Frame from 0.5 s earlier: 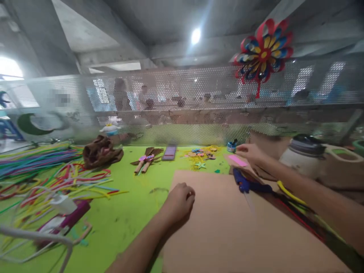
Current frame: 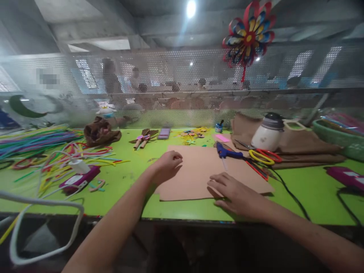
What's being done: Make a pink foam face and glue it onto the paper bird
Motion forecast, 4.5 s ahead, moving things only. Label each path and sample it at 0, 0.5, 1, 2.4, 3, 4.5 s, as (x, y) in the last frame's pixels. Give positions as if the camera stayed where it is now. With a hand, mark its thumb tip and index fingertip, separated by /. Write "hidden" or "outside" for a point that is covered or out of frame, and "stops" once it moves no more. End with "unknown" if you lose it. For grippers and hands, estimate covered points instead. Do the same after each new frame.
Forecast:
large brown paper sheets: (202, 173) (202, 173) (202, 173) (202, 164) (200, 164) (205, 145)
left hand: (182, 163)/(182, 160) (180, 171)/(180, 167) (191, 166)/(190, 163) (165, 158)/(167, 157) (158, 159)/(158, 157) (204, 166)/(206, 160)
right hand: (216, 204)/(209, 193) (221, 201)/(220, 197) (238, 190)/(235, 184) (233, 183)/(237, 188) (231, 174)/(230, 172) (231, 164)/(229, 159)

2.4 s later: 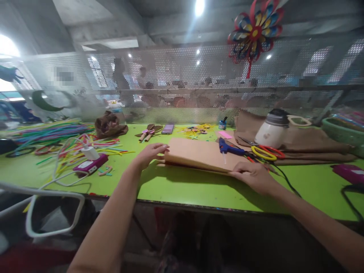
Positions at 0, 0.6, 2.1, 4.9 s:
large brown paper sheets: (202, 154) (200, 154) (206, 137) (202, 142)
left hand: (167, 147)/(169, 147) (161, 148)/(161, 147) (205, 158)/(206, 151) (214, 171)/(217, 164)
right hand: (231, 173)/(235, 178) (229, 164)/(228, 163) (230, 155)/(229, 150) (225, 166)/(226, 160)

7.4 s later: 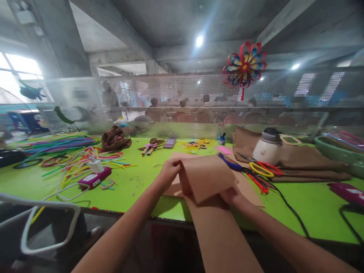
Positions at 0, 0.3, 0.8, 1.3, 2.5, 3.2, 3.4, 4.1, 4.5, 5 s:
long brown paper strip: (212, 203) (204, 201) (206, 196) (202, 192) (206, 194) (211, 202) (211, 204) stops
left hand: (188, 164)/(191, 161) (191, 158)/(192, 156) (192, 180)/(194, 178) (191, 155)/(195, 156) (202, 166)/(205, 162) (204, 168)/(208, 164) (204, 168)/(209, 165) (202, 166)/(206, 163) (206, 168)/(203, 168) (205, 169)/(202, 168)

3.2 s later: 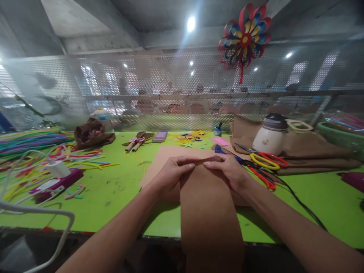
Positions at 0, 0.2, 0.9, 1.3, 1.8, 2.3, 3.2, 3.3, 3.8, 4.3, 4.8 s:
left hand: (198, 166)/(204, 160) (198, 166)/(205, 161) (196, 164)/(200, 159) (201, 166)/(197, 165) (200, 166)/(195, 165) (197, 165)/(193, 163) (192, 161)/(189, 160) (190, 160)/(189, 159) (194, 162)/(194, 161) (193, 162)/(195, 159) (188, 158)/(190, 157)
right hand: (204, 165)/(203, 160) (205, 164)/(202, 160) (205, 162)/(202, 157) (204, 165)/(201, 161) (205, 161)/(202, 161) (208, 158)/(205, 158) (216, 149)/(211, 149) (217, 148)/(213, 147) (209, 156)/(205, 156) stops

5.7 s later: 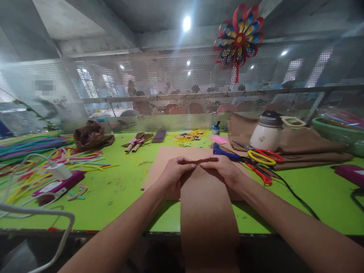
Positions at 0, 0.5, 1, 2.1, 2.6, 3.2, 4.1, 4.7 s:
left hand: (195, 162)/(197, 162) (195, 162)/(198, 162) (192, 162)/(195, 162) (189, 159)/(192, 160) (190, 159)/(194, 159) (186, 158)/(189, 158) (196, 168)/(191, 178) (199, 170)/(199, 178)
right hand: (202, 160)/(198, 161) (201, 160)/(197, 160) (202, 161)/(198, 161) (205, 157)/(201, 158) (206, 156)/(202, 156) (207, 154)/(203, 154) (205, 165)/(205, 166) (202, 171)/(205, 177)

